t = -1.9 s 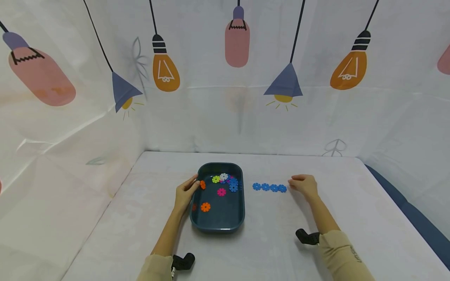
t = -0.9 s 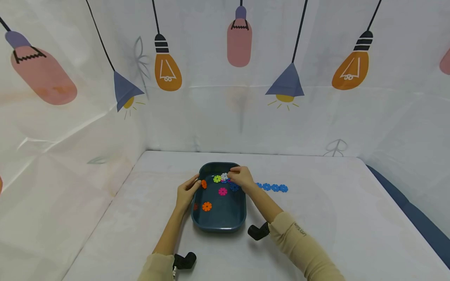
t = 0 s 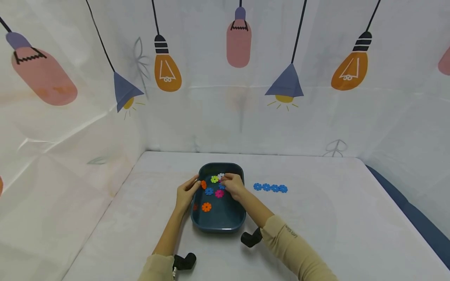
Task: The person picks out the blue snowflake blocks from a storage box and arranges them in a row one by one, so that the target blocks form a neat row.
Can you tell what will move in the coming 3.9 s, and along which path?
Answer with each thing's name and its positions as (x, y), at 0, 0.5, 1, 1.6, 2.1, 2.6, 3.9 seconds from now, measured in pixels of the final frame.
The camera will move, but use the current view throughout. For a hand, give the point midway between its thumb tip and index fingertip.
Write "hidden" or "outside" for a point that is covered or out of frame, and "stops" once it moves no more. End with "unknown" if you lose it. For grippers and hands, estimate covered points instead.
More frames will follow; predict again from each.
blue snowflake block: (209, 191) (209, 191) (207, 189) (205, 187) (221, 182) (260, 176) (293, 190)
right hand: (223, 180) (213, 190) (200, 193) (207, 188) (225, 181) (265, 176) (300, 189)

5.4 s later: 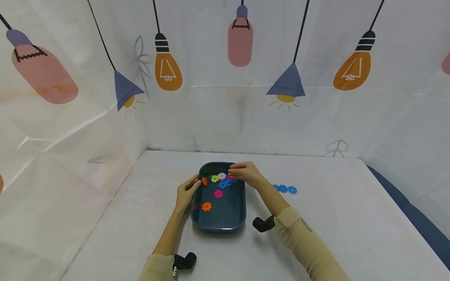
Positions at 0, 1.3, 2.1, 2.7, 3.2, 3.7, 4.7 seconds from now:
blue snowflake block: (223, 185) (219, 187) (205, 188) (204, 188) (204, 188) (221, 182) (303, 186)
right hand: (231, 170) (223, 184) (207, 189) (201, 188) (204, 187) (224, 181) (308, 186)

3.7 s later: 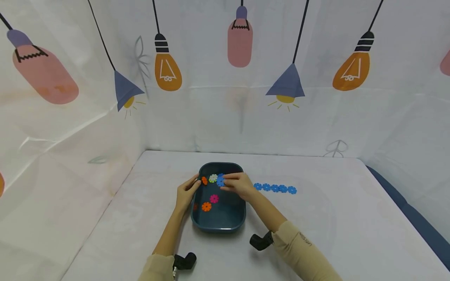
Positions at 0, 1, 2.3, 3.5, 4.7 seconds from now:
blue snowflake block: (221, 182) (303, 186) (301, 190) stops
right hand: (223, 181) (307, 186) (309, 191) (247, 169) (223, 174)

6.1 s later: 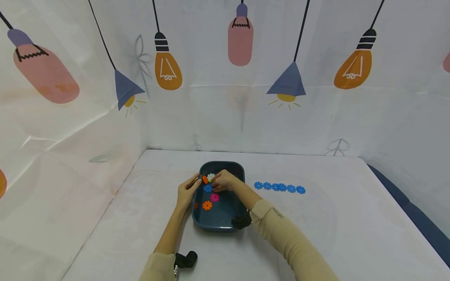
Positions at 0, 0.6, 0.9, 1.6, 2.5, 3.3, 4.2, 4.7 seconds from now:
blue snowflake block: (208, 188) (206, 186) (205, 185) (240, 170) (301, 177) (312, 192) stops
right hand: (210, 185) (202, 187) (205, 184) (244, 170) (309, 177) (320, 192) (304, 175) (253, 168)

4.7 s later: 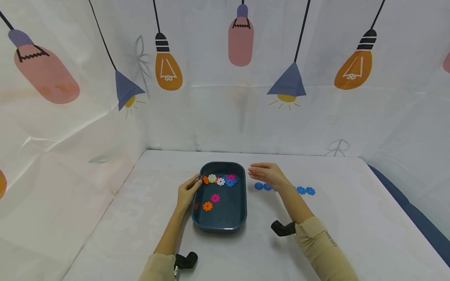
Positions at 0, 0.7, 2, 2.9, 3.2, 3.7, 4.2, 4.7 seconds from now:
blue snowflake block: (230, 183) (230, 183) (218, 193) hidden hidden (206, 184) (223, 177) (251, 177)
right hand: (253, 168) (224, 170) (221, 188) (201, 191) (201, 191) (208, 184) (227, 176) (256, 176)

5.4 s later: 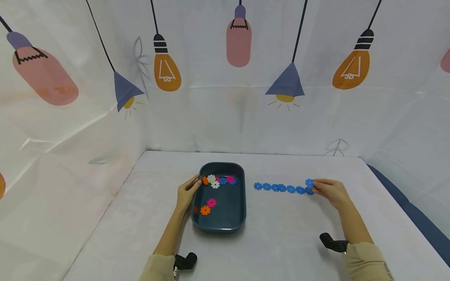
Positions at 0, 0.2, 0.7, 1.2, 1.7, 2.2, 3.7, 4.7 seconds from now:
blue snowflake block: (309, 183) (319, 186) (319, 191) stops
blue snowflake block: (223, 181) (223, 181) (223, 181) (223, 181) (223, 181) (223, 181) (223, 181) (217, 196)
right hand: (315, 184) (324, 188) (327, 192) (327, 190) (328, 188) (303, 173) (221, 177) (220, 193)

